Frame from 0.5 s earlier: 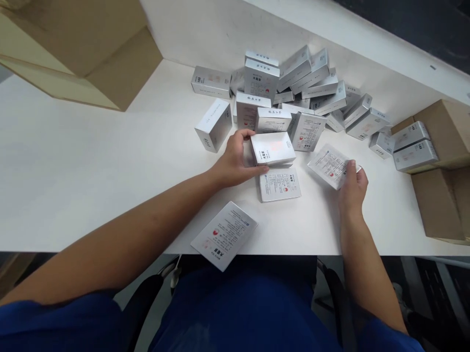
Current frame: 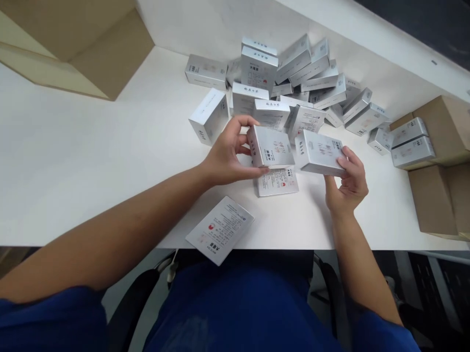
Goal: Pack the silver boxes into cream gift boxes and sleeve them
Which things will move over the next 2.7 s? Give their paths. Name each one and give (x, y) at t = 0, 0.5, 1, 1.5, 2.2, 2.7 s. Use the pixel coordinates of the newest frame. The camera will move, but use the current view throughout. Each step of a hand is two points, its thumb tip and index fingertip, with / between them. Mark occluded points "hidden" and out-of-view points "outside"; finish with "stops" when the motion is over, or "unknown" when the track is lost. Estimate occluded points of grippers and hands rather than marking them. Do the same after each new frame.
silver box: (271, 148) (276, 165) (282, 182) (289, 186) (272, 172) (278, 181)
silver box: (322, 154) (308, 162) (304, 172) (318, 176) (300, 182) (305, 186)
left hand: (269, 176)/(260, 131) (277, 196)/(281, 147) (279, 208)/(289, 160) (279, 211)/(290, 163) (275, 199)/(283, 159) (280, 205)/(284, 163)
right hand: (326, 172)/(333, 160) (301, 192)/(312, 161) (292, 208)/(328, 146) (312, 181)/(315, 166) (316, 216)/(301, 163) (302, 209)/(295, 182)

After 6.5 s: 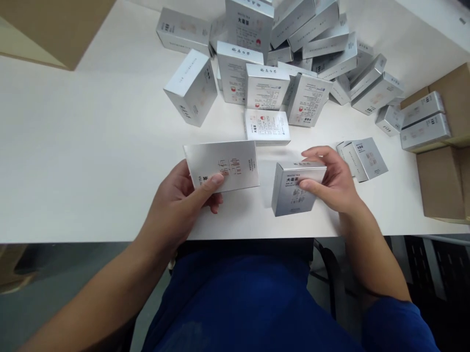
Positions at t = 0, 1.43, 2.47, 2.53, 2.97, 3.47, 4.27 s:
silver box: (348, 159) (348, 159) (348, 159) (348, 159) (342, 166) (317, 187) (335, 186)
silver box: (369, 158) (369, 158) (427, 138) (398, 135) (357, 165) (341, 187) (352, 188)
silver box: (222, 166) (254, 172) (238, 186) (237, 185) (245, 175) (243, 175) (240, 180)
silver box: (297, 188) (253, 193) (253, 195) (253, 195) (261, 188) stops
left hand: (228, 174)/(218, 168) (254, 203)/(255, 150) (226, 195)/(236, 173) (227, 194)/(236, 173) (252, 191)/(226, 173) (249, 195)/(222, 169) (239, 199)/(222, 169)
right hand: (295, 188)/(302, 159) (250, 175)/(263, 150) (392, 138)/(423, 126) (367, 145)/(395, 132) (346, 186)/(354, 156) (332, 211)/(336, 173) (350, 209)/(359, 184)

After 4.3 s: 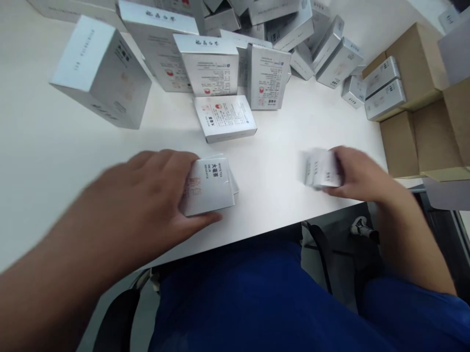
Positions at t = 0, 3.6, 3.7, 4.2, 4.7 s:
silver box: (328, 168) (339, 165) stops
silver box: (207, 185) hidden (76, 152) (36, 154) (36, 154)
silver box: (233, 184) hidden (115, 175) (83, 188) (83, 188)
cream gift box with hinged lid: hidden (215, 224) (209, 210) (250, 214) (295, 201)
right hand: (328, 188)/(333, 163) (284, 235)/(284, 168) (282, 209)/(291, 155) (298, 165)/(312, 123) (283, 188)/(278, 134)

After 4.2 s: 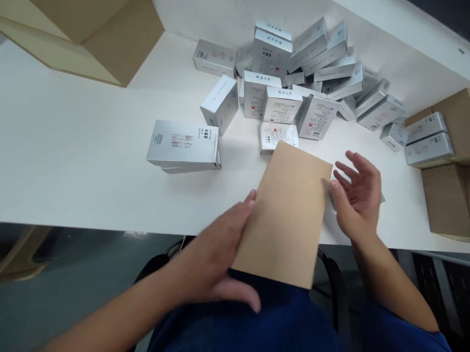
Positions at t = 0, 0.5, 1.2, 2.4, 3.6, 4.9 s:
silver box: (380, 197) (380, 197) (380, 197) (380, 197) (380, 197) (352, 188)
silver box: (183, 143) (183, 143) (198, 139) (188, 145) (180, 136) (180, 136)
cream gift box with hinged lid: (285, 215) (323, 217) (318, 216) (316, 216) (303, 217) hidden
left hand: (260, 308)/(257, 208) (288, 214)/(274, 162) (220, 144)/(190, 119) (218, 159)/(190, 129) (255, 201)/(235, 205) unknown
right hand: (331, 186)/(350, 155) (313, 203)/(319, 158) (313, 203)/(317, 158) (310, 213)/(311, 161) (294, 194)/(279, 173) (342, 202)/(344, 179)

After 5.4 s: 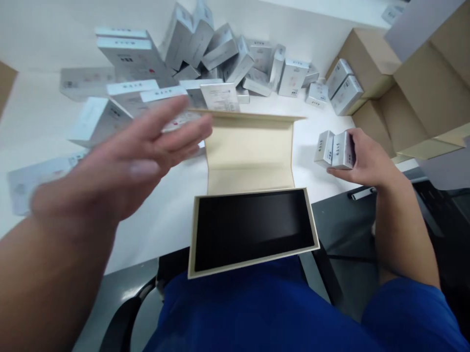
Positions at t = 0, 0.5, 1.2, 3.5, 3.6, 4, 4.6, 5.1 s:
silver box: (324, 149) (290, 171) (256, 206) (280, 211) (280, 211) hidden hidden hidden
silver box: (342, 151) (313, 177) (270, 208) (296, 210) stops
silver box: (44, 181) (44, 181) (44, 181) hidden hidden (267, 207) (263, 212) (270, 208)
cream gift box with hinged lid: (252, 210) (260, 206) (274, 182) (273, 179) stops
right hand: (328, 171)/(338, 141) (300, 196)/(299, 152) (269, 219)/(247, 185) (331, 103)/(305, 135) (344, 77)/(311, 100) (284, 115)/(290, 109) (296, 107)/(299, 108) (300, 110)/(306, 111)

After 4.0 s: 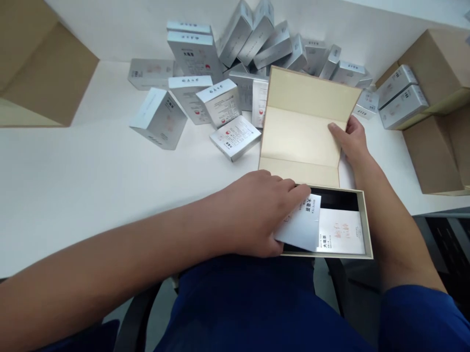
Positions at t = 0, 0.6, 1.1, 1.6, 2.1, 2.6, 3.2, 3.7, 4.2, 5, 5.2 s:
silver box: (300, 222) (296, 223) (298, 220) (278, 212) (276, 213) (266, 203) (258, 196) (260, 197) (287, 215) stops
cream gift box with hinged lid: (312, 191) (309, 191) (310, 189) (310, 189) (311, 188) (308, 184) (307, 183) (309, 183) (319, 177) stops
left hand: (277, 240)/(293, 206) (293, 247)/(305, 206) (302, 229)/(300, 217) (306, 224)/(300, 220) (305, 232)/(301, 217) (287, 237)/(299, 210) (287, 233)/(297, 209) (288, 236)/(301, 206) (288, 245)/(304, 199) (293, 239)/(308, 200) (293, 238)/(309, 200)
right hand: (329, 123)/(334, 117) (347, 117)/(346, 117) (350, 120)/(354, 121) (353, 121)/(358, 119) (367, 120)/(373, 119) (361, 122)/(368, 119) (359, 121)/(366, 119) (360, 120)/(368, 117) (385, 114)/(391, 115) (387, 112)/(393, 116) (391, 111)/(395, 113)

